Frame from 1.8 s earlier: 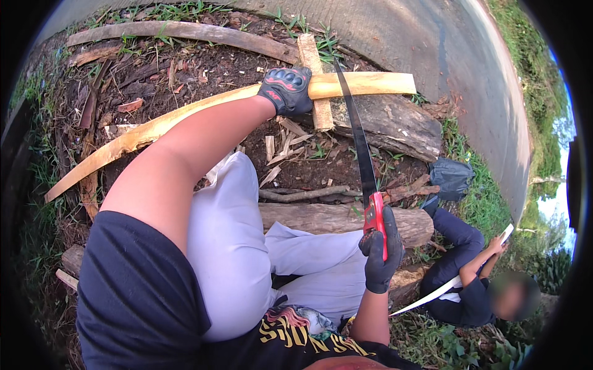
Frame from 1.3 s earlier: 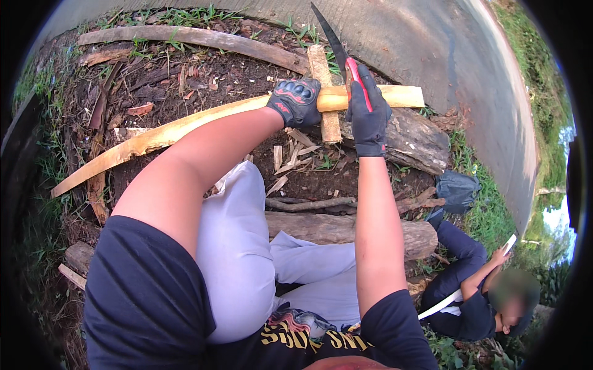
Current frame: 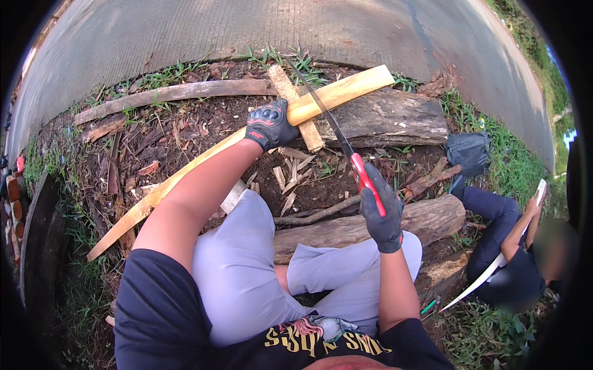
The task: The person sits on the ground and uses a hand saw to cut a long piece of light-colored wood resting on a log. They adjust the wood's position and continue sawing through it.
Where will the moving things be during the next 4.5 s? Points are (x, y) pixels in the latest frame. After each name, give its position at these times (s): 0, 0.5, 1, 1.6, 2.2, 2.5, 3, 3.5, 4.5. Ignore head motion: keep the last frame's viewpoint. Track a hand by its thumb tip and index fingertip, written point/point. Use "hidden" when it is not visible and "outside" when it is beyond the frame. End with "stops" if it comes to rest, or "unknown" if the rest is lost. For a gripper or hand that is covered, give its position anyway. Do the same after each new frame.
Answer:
hand saw with red handle: (345, 145) (330, 120) (324, 110) (316, 92) (346, 158) (332, 126) (301, 81) (361, 175) (344, 155)
long tapered light-colored wood plank: (232, 141) (209, 160) (204, 161) (206, 162) (206, 162) (204, 165) (205, 162) (220, 148) (205, 163)
right hand: (362, 189)/(366, 165) (354, 156)/(358, 130) (349, 153)/(350, 129) (340, 117)/(342, 95) (375, 210)/(376, 184) (361, 163)/(364, 138) (325, 111)/(326, 88) (375, 238)/(382, 209) (375, 204)/(372, 177)

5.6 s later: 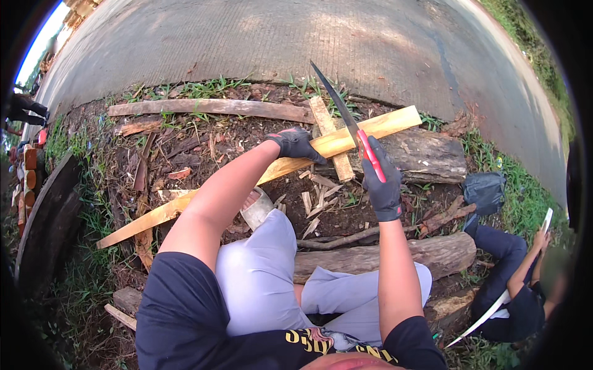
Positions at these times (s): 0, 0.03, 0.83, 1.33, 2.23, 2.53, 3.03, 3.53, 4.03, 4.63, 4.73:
hand saw with red handle: (352, 125) (354, 126) (368, 144) (383, 195) (358, 128) (370, 152) (390, 204) (359, 125) (394, 223) (362, 138) (363, 144)
left hand: (323, 165)/(306, 148) (323, 165)/(306, 148) (337, 164)/(328, 156) (334, 163)/(328, 154) (337, 163)/(330, 156) (335, 163)/(330, 154) (335, 164)/(330, 154) (338, 163)/(334, 153) (333, 161)/(328, 152) (339, 165)/(337, 159) (337, 163)/(335, 156)
right hand: (368, 161)/(373, 141) (368, 161)/(373, 141) (379, 193)/(388, 168) (393, 255)/(402, 230) (368, 148)/(375, 126) (383, 194)/(392, 170) (401, 268)/(413, 242) (368, 142)/(377, 123) (404, 290)/(417, 266) (375, 163)/(381, 143) (379, 179)/(385, 155)

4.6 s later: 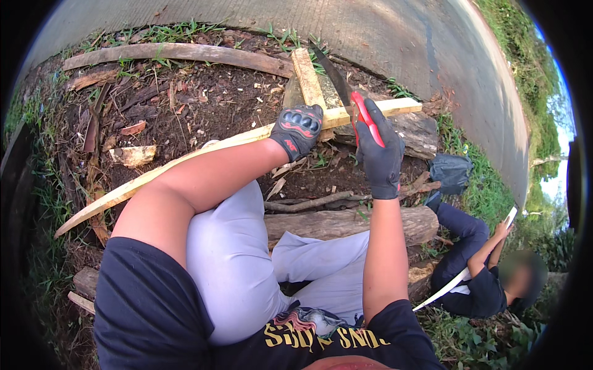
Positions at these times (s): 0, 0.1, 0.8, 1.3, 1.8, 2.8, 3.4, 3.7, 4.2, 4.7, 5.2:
hand saw with red handle: (348, 97) (350, 104) (352, 103) (358, 164) (370, 160) (370, 183) (341, 84) (342, 88) (352, 129) (333, 71) (359, 144)
long tapered light-colored wood plank: (232, 141) (231, 140) (237, 138) (233, 134) (235, 133) (241, 132) (228, 118) (226, 118) (220, 118) stops
left hand: (314, 123)/(311, 117) (312, 121)/(310, 113) (309, 120)/(307, 114) (307, 119)/(302, 107) (307, 120)/(300, 107) (312, 119)/(300, 98) (301, 118)/(297, 94) (300, 118)/(297, 94) (295, 113)/(292, 95) (301, 117)/(296, 97) (300, 117)/(296, 95)
right hand: (360, 125)/(367, 105) (364, 142)/(372, 118) (361, 137)/(371, 114) (364, 224)/(380, 199) (373, 215)/(388, 191) (371, 245)/(386, 219) (350, 102)/(357, 85) (349, 115)/(356, 94) (366, 181)/(376, 153) (341, 98)/(350, 78) (371, 197)/(382, 173)

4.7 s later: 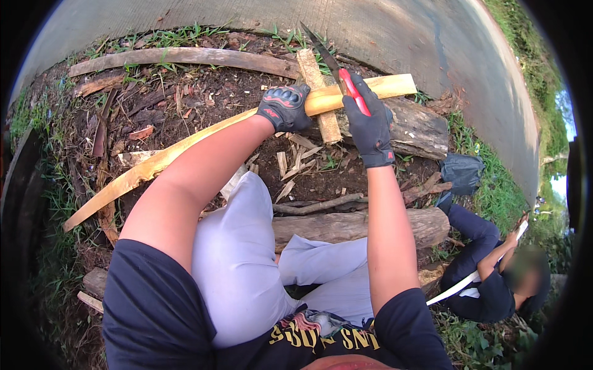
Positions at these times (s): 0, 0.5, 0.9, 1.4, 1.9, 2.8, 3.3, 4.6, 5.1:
hand saw with red handle: (337, 71) (366, 147) (328, 55) (372, 166) (328, 55) (339, 82) (362, 142) (361, 142) (334, 69)
long tapered light-colored wood plank: (230, 122) (226, 123) (231, 121) (234, 119) (250, 114) (254, 120) (247, 120) (202, 134) (202, 139)
right hand: (347, 99)/(355, 78) (378, 201)/(390, 176) (335, 80)/(342, 60) (375, 223)/(389, 194) (328, 74)/(334, 57) (339, 108)/(346, 83) (355, 190)/(372, 162) (366, 198)/(378, 171) (342, 99)/(345, 76)

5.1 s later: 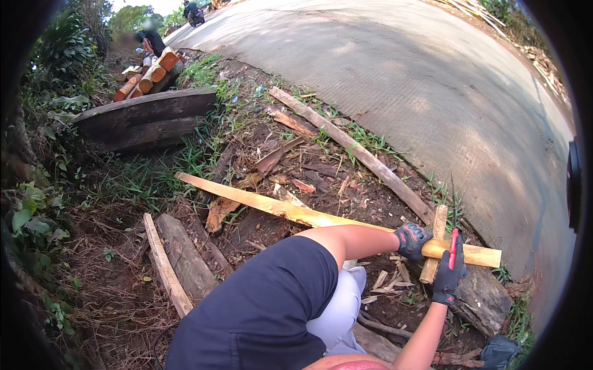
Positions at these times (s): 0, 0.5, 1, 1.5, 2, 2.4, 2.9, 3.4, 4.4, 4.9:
hand saw with red handle: (454, 228) (449, 269) (449, 267) (449, 270) (452, 277) (450, 281) (450, 305) (459, 247) (445, 314) (457, 305)
long tapered light-colored wood plank: (345, 225) (340, 222) (337, 222) (337, 223) (348, 227) (372, 235) (378, 230) (378, 231) (379, 235) (375, 226)
left hand: (420, 261)/(424, 242) (418, 261)/(425, 243) (418, 260)/(423, 243) (422, 259)/(413, 242) (419, 248)/(419, 240) (421, 252)/(418, 244) (421, 252)/(417, 246) (415, 243)/(413, 236) (416, 243)/(411, 235) (420, 249)/(418, 241)
right hand: (447, 253)/(458, 237) (438, 303)/(451, 290) (440, 301)/(453, 286) (442, 302)/(454, 289) (437, 322)/(454, 309) (432, 323)/(452, 308) (426, 347)/(450, 329) (448, 265)/(461, 251) (417, 354)/(442, 337) (439, 348)/(461, 330)

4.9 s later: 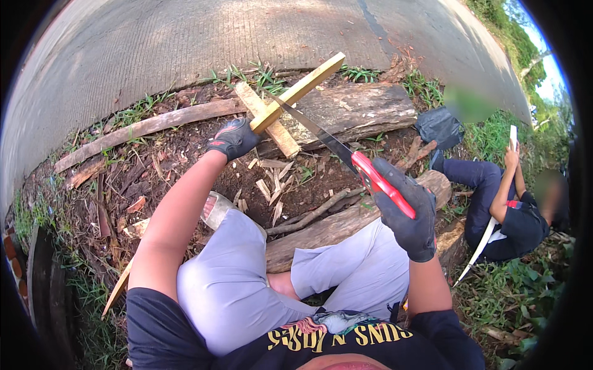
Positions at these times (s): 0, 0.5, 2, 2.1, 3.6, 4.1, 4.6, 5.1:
hand saw with red handle: (341, 151) (338, 180) (336, 151) (335, 151) (329, 152) (323, 161) (330, 164) (333, 172)
long tapered light-colored wood plank: (199, 172) (193, 184) (151, 279) (151, 279) (151, 279) (151, 279) (202, 187) (224, 173)
left hand: (259, 137)/(252, 133) (246, 144)/(237, 133) (363, 169)/(347, 142) (360, 167)/(345, 142) (340, 166)/(327, 142) (333, 162)/(309, 133) (252, 139)/(233, 125) (258, 148)/(239, 128)
right hand: (374, 200)/(375, 165) (353, 222)/(355, 192) (367, 167)/(367, 147) (367, 167)/(367, 147) (368, 175)/(367, 148) (363, 181)/(365, 154) (357, 197)/(360, 169) (348, 202)/(346, 174)

